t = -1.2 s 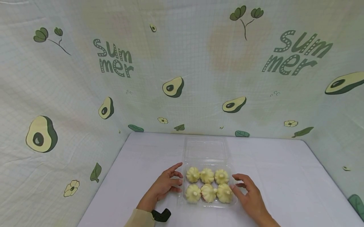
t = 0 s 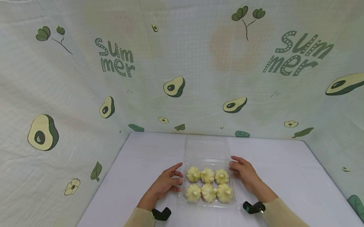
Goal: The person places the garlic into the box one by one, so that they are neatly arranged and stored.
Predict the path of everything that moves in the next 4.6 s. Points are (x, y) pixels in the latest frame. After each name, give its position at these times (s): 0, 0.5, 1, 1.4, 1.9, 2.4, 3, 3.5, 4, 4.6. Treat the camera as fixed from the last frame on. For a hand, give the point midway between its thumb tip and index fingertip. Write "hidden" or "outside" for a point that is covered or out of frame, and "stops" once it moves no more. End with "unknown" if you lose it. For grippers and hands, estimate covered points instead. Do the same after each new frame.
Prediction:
right hand: (233, 162) (231, 159) (232, 157) (232, 157) (232, 160) (232, 161) (232, 160) (231, 165) (234, 168) (234, 173)

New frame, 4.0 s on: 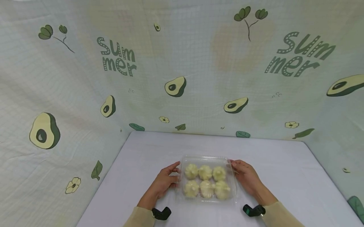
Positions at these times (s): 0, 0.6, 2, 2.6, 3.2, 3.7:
left hand: (181, 172) (181, 171) (179, 186) (180, 195) stops
right hand: (235, 168) (235, 173) (234, 195) (233, 198) stops

